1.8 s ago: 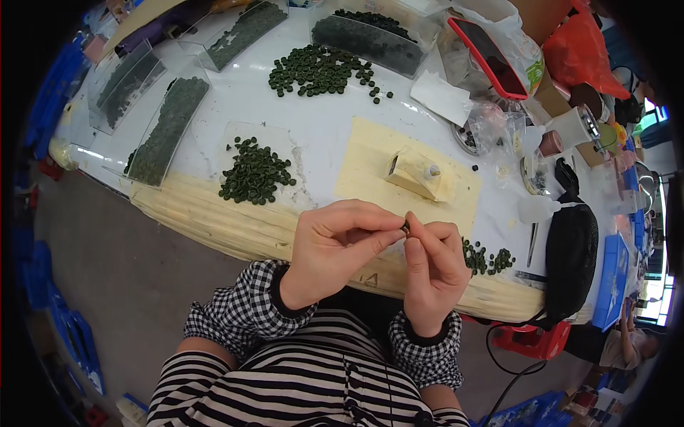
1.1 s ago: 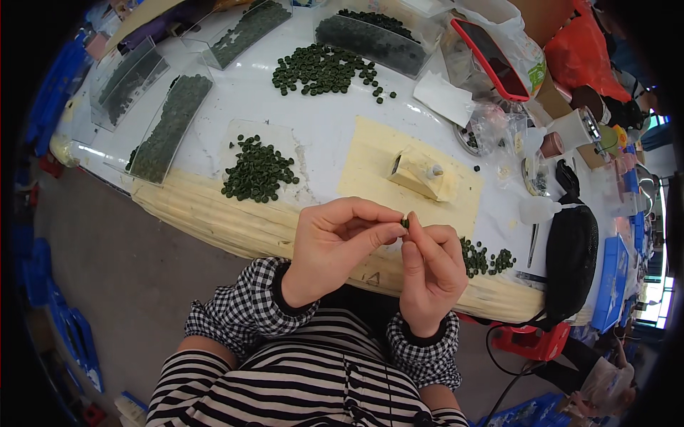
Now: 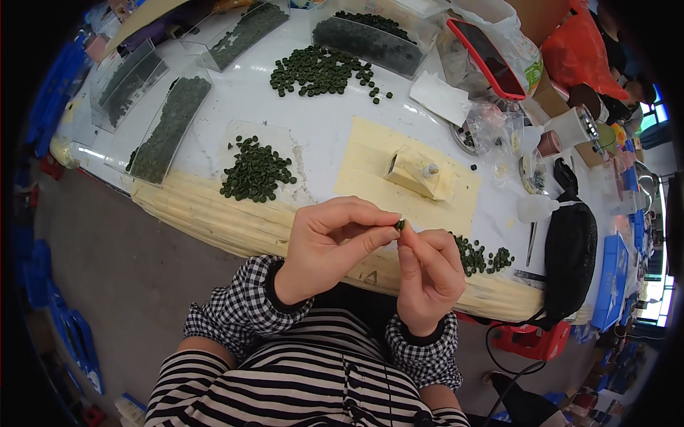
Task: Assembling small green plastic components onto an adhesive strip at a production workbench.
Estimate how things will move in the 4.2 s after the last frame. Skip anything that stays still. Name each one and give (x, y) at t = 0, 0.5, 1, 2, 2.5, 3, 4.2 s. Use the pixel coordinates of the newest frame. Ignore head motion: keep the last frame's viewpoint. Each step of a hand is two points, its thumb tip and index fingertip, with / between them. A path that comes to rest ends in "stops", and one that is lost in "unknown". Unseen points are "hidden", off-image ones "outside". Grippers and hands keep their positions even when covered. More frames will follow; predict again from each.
small green plastic cap: (400, 225) (397, 229) (393, 234) (395, 236) (394, 238) (394, 239) (359, 206)
left hand: (384, 235)/(394, 221) (382, 236)/(390, 222) (377, 244)/(385, 229) (378, 246)/(389, 232) (378, 248)/(387, 234) (377, 246)/(388, 236) (265, 197)/(266, 187)
right hand: (397, 248)/(405, 225) (391, 251)/(401, 230) (392, 257)/(394, 237) (395, 255)/(397, 237) (394, 259)/(395, 241) (394, 259)/(396, 241) (426, 265)/(431, 258)

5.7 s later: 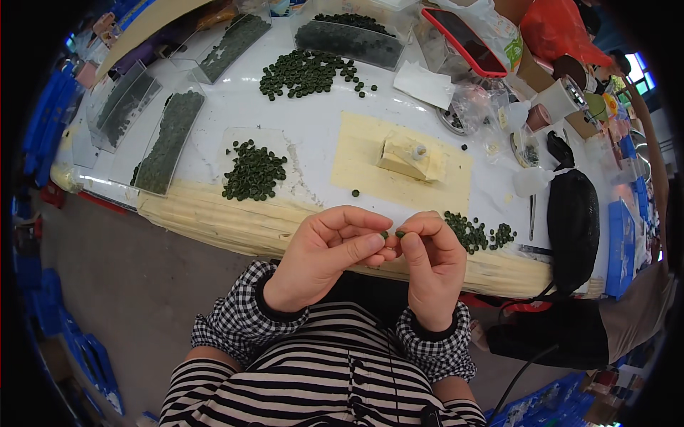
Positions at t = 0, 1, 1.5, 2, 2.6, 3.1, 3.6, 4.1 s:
left hand: (369, 238)/(385, 221) (373, 239)/(387, 229) (367, 238)/(385, 236) (368, 242)/(379, 226) (369, 247)/(380, 234) (369, 242)/(378, 226) (366, 246)/(378, 232) (368, 246)/(376, 232)
right hand: (404, 238)/(399, 232) (397, 239)/(400, 231) (388, 251)/(392, 239) (387, 256)/(388, 232) (391, 259)/(387, 239) (384, 260)/(387, 236) stops

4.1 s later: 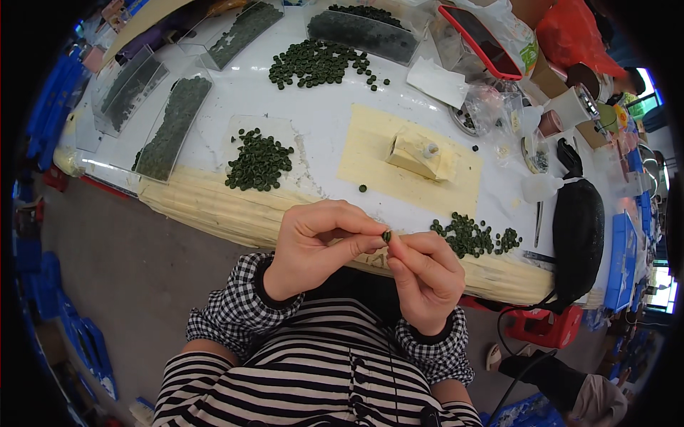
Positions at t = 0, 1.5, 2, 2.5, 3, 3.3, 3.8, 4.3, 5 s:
small green plastic cap: (387, 236) (361, 198) stops
small green plastic cap: hidden hidden hidden (253, 135) (355, 202) (363, 205) (375, 210) (383, 227) (400, 230)
left hand: (373, 244)/(383, 229) (291, 170)/(296, 154) (301, 197)/(315, 182) (237, 134)/(258, 121) (343, 189)/(368, 190) (352, 199)/(377, 198) (363, 207)/(387, 198) (368, 224)/(392, 218) (388, 235)/(401, 220)
right hand: (386, 259)/(390, 234) (425, 235)/(430, 232) (418, 237)/(419, 226) (418, 235)/(420, 222) (419, 240)/(423, 227) (420, 235)/(417, 218) (416, 235)/(413, 223) (401, 244)/(408, 231) (398, 237)/(411, 228)

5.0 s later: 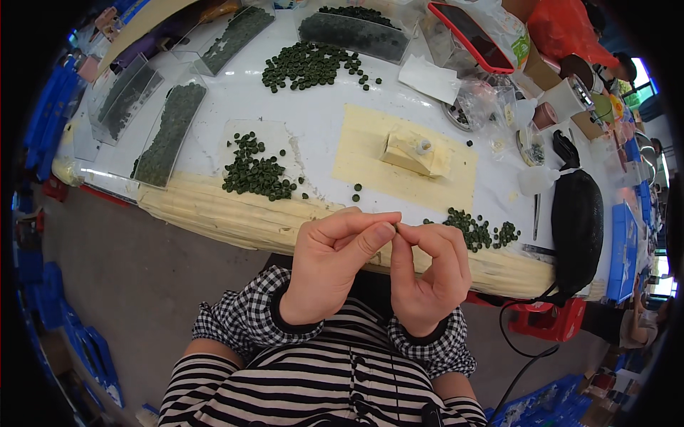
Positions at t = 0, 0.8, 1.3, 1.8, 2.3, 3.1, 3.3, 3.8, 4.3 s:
small green plastic cap: (395, 227) (396, 223) (397, 220) (392, 226) (390, 226) (388, 228) (363, 210) (348, 199) (348, 199)
left hand: (383, 232)/(396, 217) (396, 232)/(406, 214) (384, 232)/(391, 210) (369, 232)/(388, 215) (376, 234)/(390, 215) (372, 235)/(387, 214) (353, 216)/(360, 202) (290, 166)/(306, 146) (306, 193)/(324, 170)
right hand: (394, 234)/(405, 225) (394, 240)/(404, 229) (393, 238)/(401, 218) (389, 246)/(393, 223) (390, 247)/(395, 224) (392, 250)/(392, 230) (441, 225)/(447, 209) (441, 219)/(446, 215) (412, 233)/(418, 223)

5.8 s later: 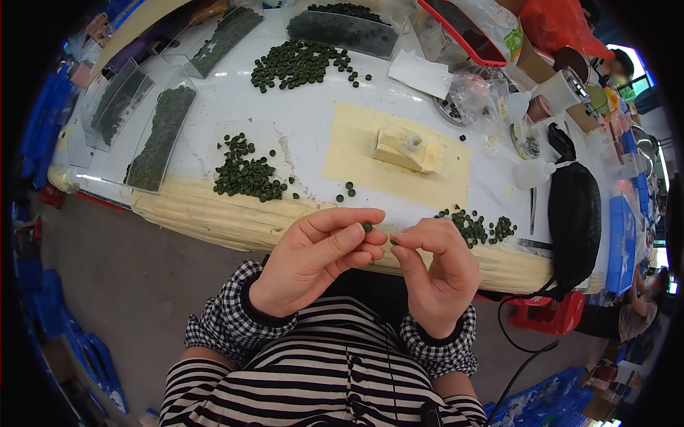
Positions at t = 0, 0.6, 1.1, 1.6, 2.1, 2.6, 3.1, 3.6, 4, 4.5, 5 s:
small green plastic cap: (367, 227) (372, 234) (378, 233) (383, 233) (379, 240) (379, 235) (383, 243) (377, 243) (374, 240) (376, 242) (328, 194)
small green plastic insert: (393, 241) (378, 234) hidden hidden hidden hidden hidden hidden hidden hidden hidden
left hand: (350, 228)/(376, 211) (361, 242)/(380, 223) (364, 238)/(378, 219) (366, 239)/(380, 221) (364, 239)/(375, 225) (365, 247)/(371, 227) (361, 246)/(376, 239) (362, 249)/(368, 242) (360, 246)/(367, 236) (361, 249)/(368, 237) (318, 201)/(323, 191)
right hand: (393, 247)/(403, 240) (378, 240)/(387, 232) (383, 244)/(386, 230) (389, 245)/(387, 232) (383, 251)/(388, 238) (382, 254)/(388, 234) (380, 263)/(384, 242) (376, 263)/(381, 244) (377, 262)/(379, 241) (379, 264)/(381, 244) (412, 235)/(416, 229)

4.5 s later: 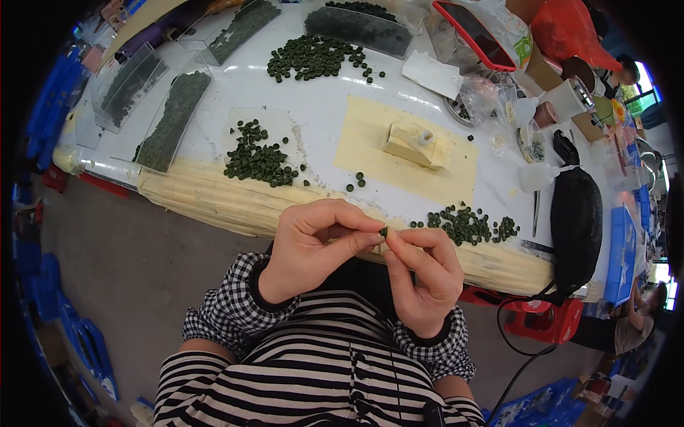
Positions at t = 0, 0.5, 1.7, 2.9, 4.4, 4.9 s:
small green plastic cap: (384, 232) (338, 183) hidden hidden hidden hidden
left hand: (368, 237)/(377, 226) (328, 190)/(334, 180) (359, 207)/(363, 196) (349, 198)/(359, 187) (349, 188)/(359, 184) (361, 201)/(371, 187)
right hand: (385, 255)/(389, 233) (418, 229)/(422, 222) (429, 223)/(433, 212) (364, 211)/(368, 195) (368, 212)/(366, 189) (376, 218)/(376, 194)

